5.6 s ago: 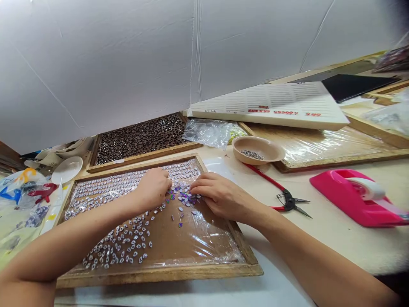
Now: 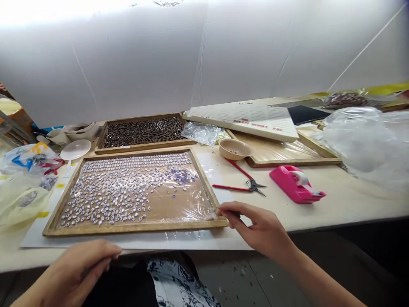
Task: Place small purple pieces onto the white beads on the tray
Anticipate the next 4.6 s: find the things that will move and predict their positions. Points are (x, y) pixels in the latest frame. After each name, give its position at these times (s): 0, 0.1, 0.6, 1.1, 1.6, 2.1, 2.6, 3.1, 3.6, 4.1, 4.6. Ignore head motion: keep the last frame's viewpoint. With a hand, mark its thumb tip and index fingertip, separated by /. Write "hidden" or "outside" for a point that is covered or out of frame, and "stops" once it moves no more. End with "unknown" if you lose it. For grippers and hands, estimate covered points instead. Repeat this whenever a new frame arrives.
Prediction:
small purple pieces: (180, 177) (180, 177) (174, 175) (174, 176) (172, 174) (169, 174) (167, 175) (164, 172) (164, 177) stops
right hand: (225, 214)/(219, 212) (214, 195)/(207, 196) (174, 167)/(174, 172) (171, 169)/(173, 172) (170, 166)/(173, 170) (172, 169)/(175, 174) (168, 171)/(171, 175) (167, 168)/(168, 172) (167, 173)/(167, 177) (172, 178)/(169, 180) (167, 179)/(168, 182)

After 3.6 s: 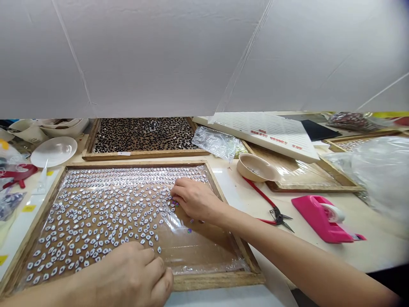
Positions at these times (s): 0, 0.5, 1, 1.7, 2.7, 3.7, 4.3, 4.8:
small purple pieces: (174, 200) (176, 201) (173, 204) (175, 199) (179, 202) (183, 201) (180, 198) (183, 202)
right hand: (176, 194)/(177, 199) (183, 201)/(180, 204) (179, 205)/(180, 208) (179, 199)/(180, 203) (182, 212)/(181, 212) (188, 196)/(186, 202) (183, 194)/(185, 198) (188, 205)/(188, 208)

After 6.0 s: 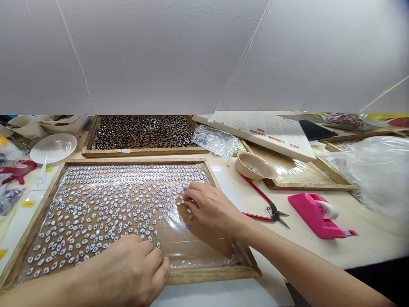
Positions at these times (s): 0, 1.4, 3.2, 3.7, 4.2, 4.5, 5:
left hand: (159, 277)/(163, 271) (160, 274)/(166, 268) (159, 273)/(165, 266) (158, 272)/(167, 263) unknown
right hand: (189, 198)/(187, 204) (184, 182)/(182, 186) (188, 181)/(188, 186) (191, 181)/(191, 186) (191, 190)/(191, 194) (191, 191)/(191, 194) (192, 187)/(192, 192)

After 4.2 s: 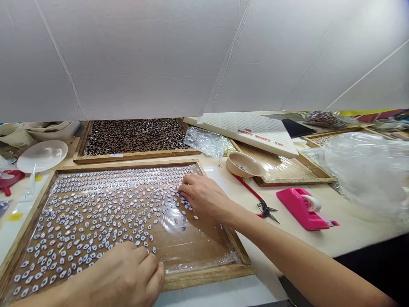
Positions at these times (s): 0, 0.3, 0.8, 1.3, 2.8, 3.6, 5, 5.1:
small purple pieces: (183, 198) (182, 197) (183, 198) (180, 196) (191, 203) (190, 198) stops
right hand: (185, 192)/(185, 196) (185, 193)/(185, 197) (186, 189)/(186, 194) (185, 191)/(185, 197) (201, 198)/(197, 201) (202, 184)/(201, 189) (202, 184)/(196, 184) (203, 184)/(197, 184)

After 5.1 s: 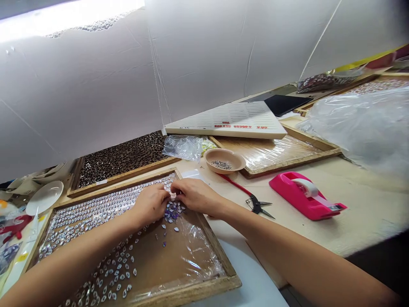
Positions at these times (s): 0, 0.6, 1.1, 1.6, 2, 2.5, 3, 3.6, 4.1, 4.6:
left hand: (167, 198)/(167, 202) (168, 207)/(166, 211) (174, 213)/(173, 207) (175, 214)/(173, 208) (169, 214)/(169, 207) (165, 211)/(164, 217) (169, 206)/(170, 213) (169, 206)/(170, 212) (163, 211)/(164, 214) (157, 224)/(160, 229)
right hand: (179, 195)/(174, 196) (175, 193)/(175, 199) (178, 197)/(182, 202) (183, 201)/(183, 202) (182, 201)/(183, 203) (178, 205)/(178, 210) (185, 193)/(184, 199) (184, 192)/(186, 198) (177, 195)/(179, 199) (178, 198)/(180, 203)

